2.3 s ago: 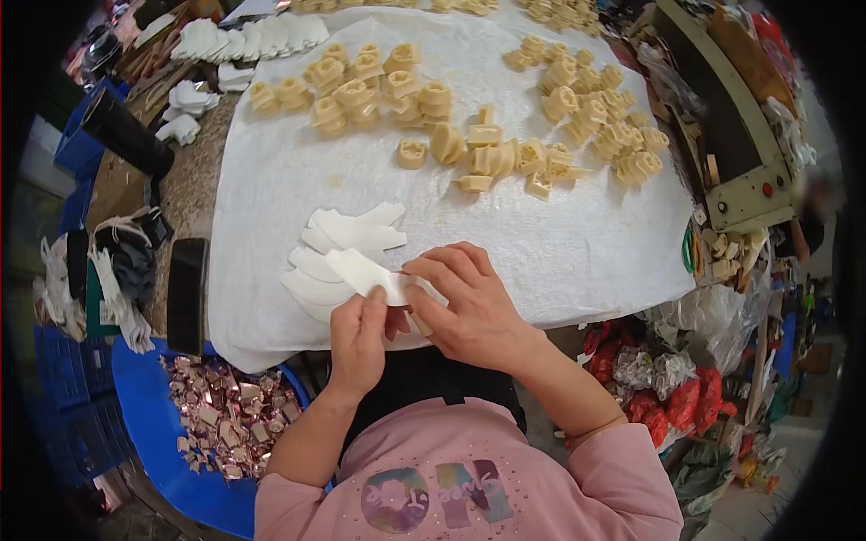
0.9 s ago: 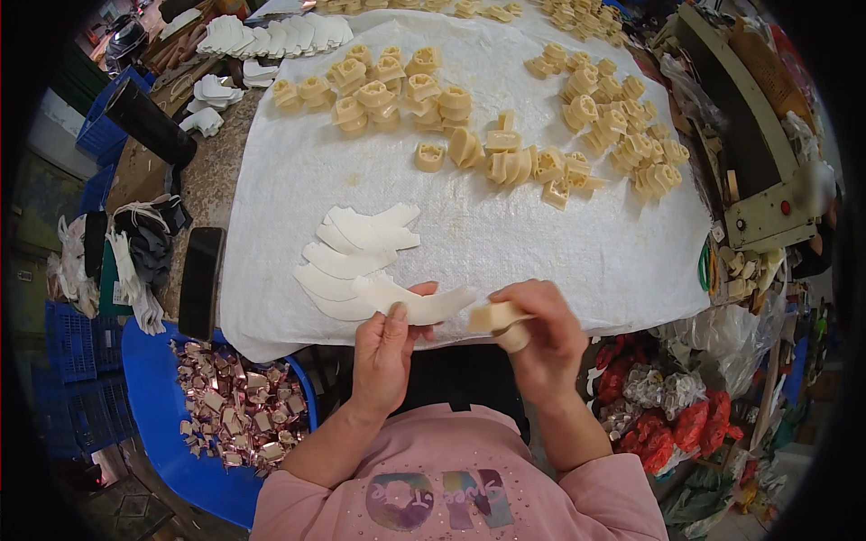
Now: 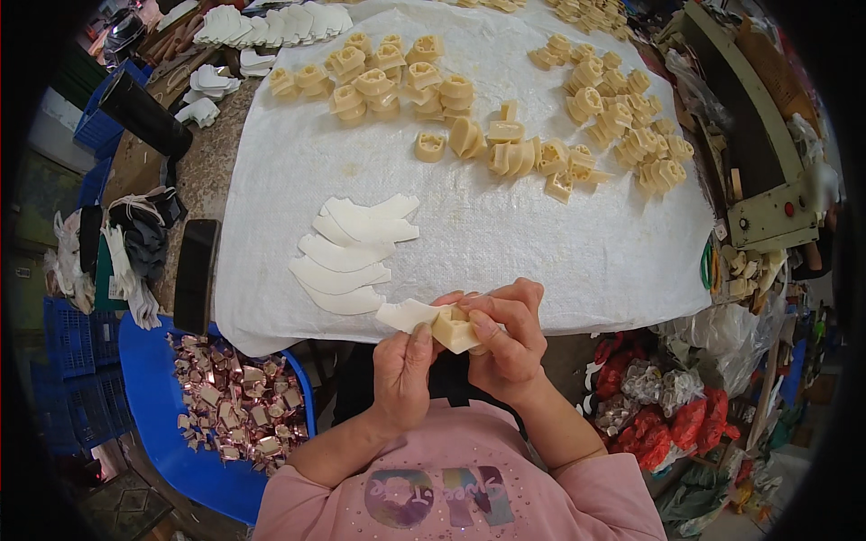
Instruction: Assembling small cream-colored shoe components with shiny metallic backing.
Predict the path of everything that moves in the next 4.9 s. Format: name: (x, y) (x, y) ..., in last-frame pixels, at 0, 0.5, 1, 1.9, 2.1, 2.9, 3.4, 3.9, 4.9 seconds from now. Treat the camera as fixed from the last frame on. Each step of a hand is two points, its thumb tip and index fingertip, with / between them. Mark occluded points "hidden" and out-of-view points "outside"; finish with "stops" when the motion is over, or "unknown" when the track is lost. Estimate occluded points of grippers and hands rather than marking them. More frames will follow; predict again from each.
curved white strip with pink metallic backing: (410, 315) (424, 314) (440, 315) (435, 286) (441, 285) (444, 311) (444, 313) (443, 314) (441, 326)
cream plastic shoe heel: (456, 329) (445, 314) (461, 309) (413, 301) (414, 311) (453, 318) (455, 320) (457, 322) (462, 328)
left hand: (419, 326)/(450, 299) (412, 317)/(425, 305) (431, 324)/(441, 304) (404, 320)/(412, 314) (410, 332)/(411, 326) (437, 336)/(439, 337) (451, 347)/(440, 356) (454, 321)/(445, 309) (438, 329)/(445, 273)
right hand: (465, 327)/(470, 316) (466, 333)/(458, 321) (466, 324)/(462, 311) (450, 346)/(459, 317) (457, 349)/(467, 316) (463, 328)/(452, 311) (458, 342)/(449, 306) (462, 318)/(463, 304) (464, 344)/(468, 292)

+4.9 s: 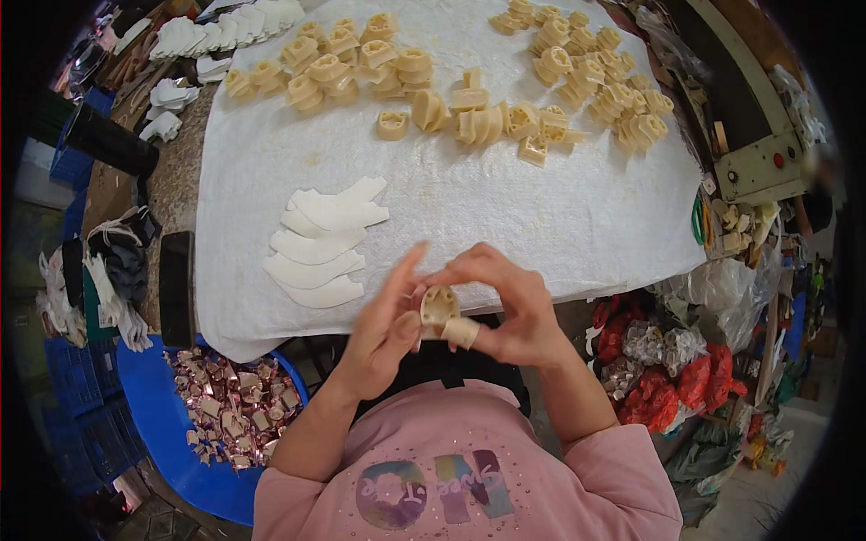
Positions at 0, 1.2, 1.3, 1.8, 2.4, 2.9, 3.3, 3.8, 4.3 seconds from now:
curved white strip with pink metallic backing: (419, 308) hidden hidden (421, 296) (416, 294) (417, 299) (416, 316) (421, 292) (420, 332)
cream plastic shoe heel: (438, 308) hidden hidden (433, 311) (429, 301) (432, 303) (432, 304) (427, 291) (429, 311)
left hand: (415, 312)/(419, 252) (427, 312)/(431, 268) (428, 311)/(431, 267) (433, 317)/(431, 258) (400, 292)/(422, 250) (399, 289)/(419, 249) (383, 278)/(423, 251) (445, 318)/(408, 258) (438, 318)/(430, 279)
right hand: (446, 325)/(442, 269) (439, 318)/(415, 294) (439, 315)/(416, 291) (443, 292)/(423, 281) (432, 320)/(419, 281) (429, 326)/(429, 293) (434, 326)/(433, 295) (438, 289)/(434, 274) (439, 286)/(441, 291)

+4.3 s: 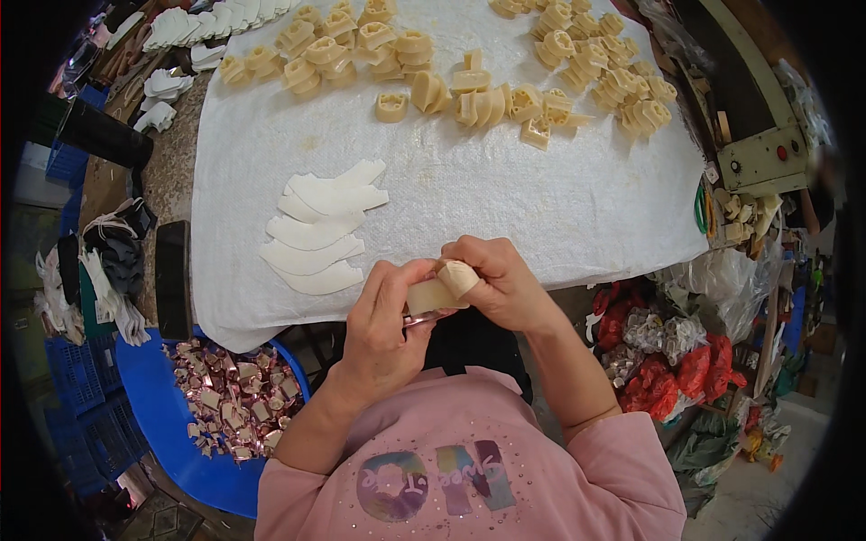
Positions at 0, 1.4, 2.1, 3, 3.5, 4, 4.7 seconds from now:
curved white strip with pink metallic backing: (422, 318) (436, 276) (438, 298) (416, 289) hidden hidden hidden
cream plastic shoe heel: (432, 296) (420, 270) (453, 287) (431, 284) hidden hidden hidden
small stack of curved white strips: (336, 195) (336, 195) (336, 195) (336, 195) (336, 195) (314, 196) (320, 197)
left hand: (441, 303)/(433, 264) (436, 284)/(419, 241) (434, 299)/(427, 290) (418, 303)/(428, 297) (219, 374)/(213, 359) (293, 299)/(294, 273) (326, 285)/(315, 266)
right hand: (442, 271)/(443, 276) (452, 249)/(435, 236) (460, 255)/(431, 252) (436, 257)/(410, 268) (393, 240)/(382, 214) (350, 233)/(326, 218) (358, 193)/(340, 173)

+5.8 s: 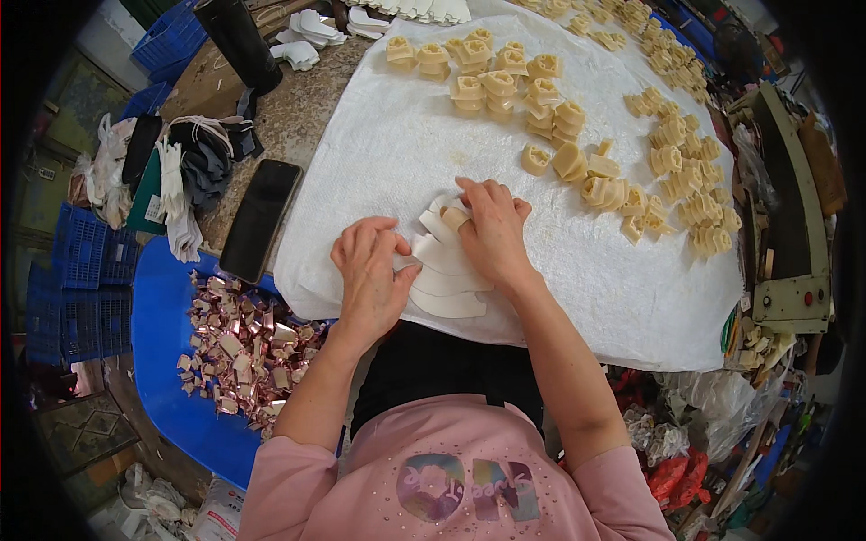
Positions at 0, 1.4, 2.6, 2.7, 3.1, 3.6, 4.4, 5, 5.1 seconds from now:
curved white strip with pink metallic backing: hidden hidden hidden hidden (555, 273) (555, 287) (571, 300) (560, 317) (583, 318)
curved white strip with pink metallic backing: (440, 256) (503, 284) (587, 283) stops
curved white strip with pink metallic backing: (447, 304) (496, 355) (527, 301) (551, 276) hidden hidden (493, 272) stops
curved white strip with pink metallic backing: (442, 281) (487, 327) (524, 273) (544, 265) (546, 272) (553, 289) (562, 297) (502, 278) (501, 272)
small stack of curved white strips: (440, 216) (505, 226) stops
left hand: (412, 270)/(402, 248) (469, 297)/(463, 259) (490, 277)/(484, 242) (516, 293)/(515, 251) (537, 311)/(550, 284) (542, 306)/(554, 270) (400, 247)/(418, 228) (487, 242)/(501, 225) (479, 226)/(488, 208)
right hand: (475, 222)/(462, 198) (513, 298)/(513, 285) (543, 329)/(565, 301) (518, 329)/(537, 299) (542, 316)/(552, 301) (548, 314)/(546, 302) (603, 306)/(596, 305) (590, 334)/(591, 329) (629, 336)/(625, 333)

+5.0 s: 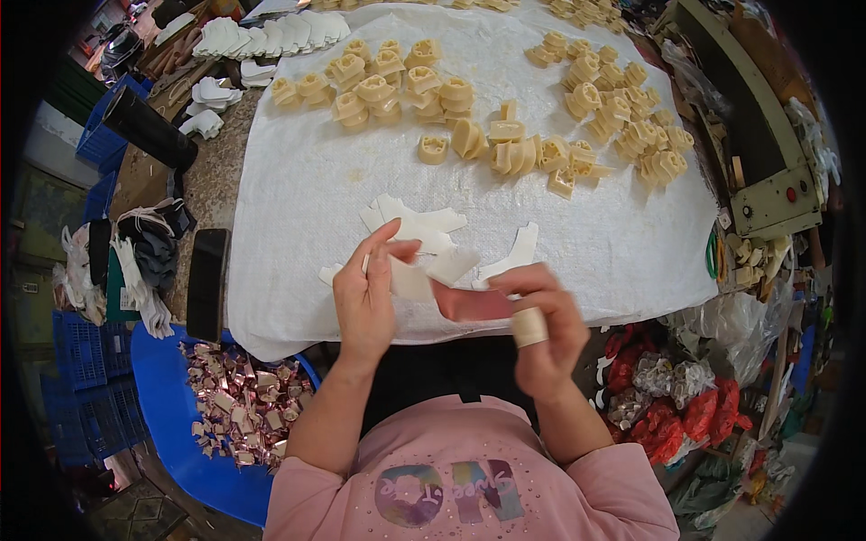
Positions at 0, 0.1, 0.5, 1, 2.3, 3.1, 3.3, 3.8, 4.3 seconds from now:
cream plastic shoe heel: (560, 184) (560, 184) (560, 184) (560, 184) (551, 276) (467, 324) (464, 321) (462, 314) (473, 315)
curved white strip with pink metallic backing: (474, 304) (502, 298) (532, 294) (441, 290) (433, 296) (422, 314) (425, 314) (440, 320) (455, 325)
curved white strip with pink metallic backing: (417, 279) (418, 273) (390, 260) (379, 261) stops
left hand: (388, 249)/(405, 227) (379, 235)/(390, 215) (361, 242)/(365, 216) (443, 291)/(444, 256) (415, 293)/(441, 279) (425, 315)/(455, 301) (431, 320)/(450, 298) (439, 319)/(444, 307) (450, 329)/(456, 312)
right hand: (513, 313)/(513, 308) (562, 304)/(558, 301) (573, 294)/(570, 293) (514, 294)/(515, 272) (543, 291)/(555, 258) (475, 321)/(477, 309) (476, 320)/(475, 306) (483, 340)/(475, 331) (482, 330)/(472, 322)

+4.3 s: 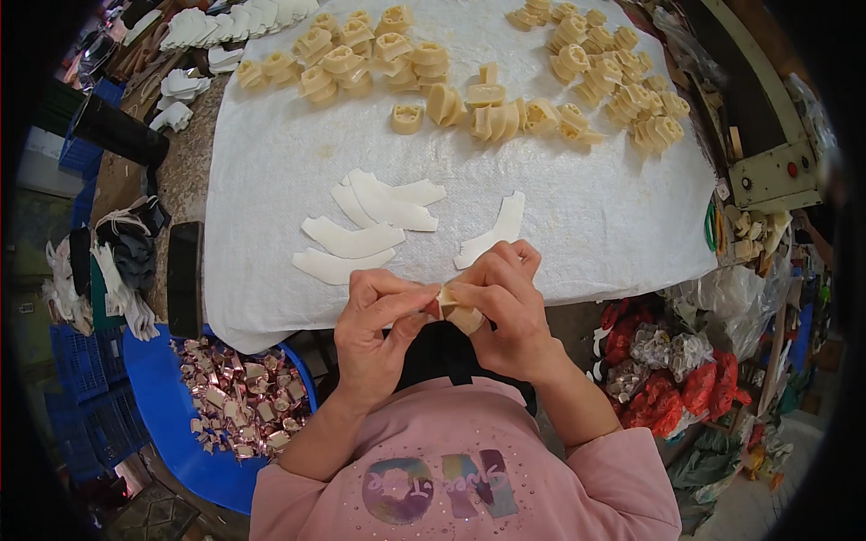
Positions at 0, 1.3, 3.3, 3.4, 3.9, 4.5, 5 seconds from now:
cream plastic shoe heel: (448, 298) (458, 323) (450, 307) (451, 304) (431, 309) (447, 324) (430, 297)
curved white strip with pink metallic backing: (432, 307) (473, 308) (432, 307) (433, 305) (417, 294) (415, 291) (413, 288)
left hand: (427, 312)/(431, 293) (448, 341)/(450, 337) (446, 329)/(445, 323) (446, 334)/(445, 323) (422, 303)/(435, 255) (423, 312)/(424, 252) (397, 289)/(416, 239)
right hand: (463, 310)/(449, 304) (507, 315)/(486, 302) (461, 315)/(439, 270) (460, 315)/(442, 267) (434, 321)/(432, 276) (440, 312)/(416, 296) (453, 293)/(421, 266)

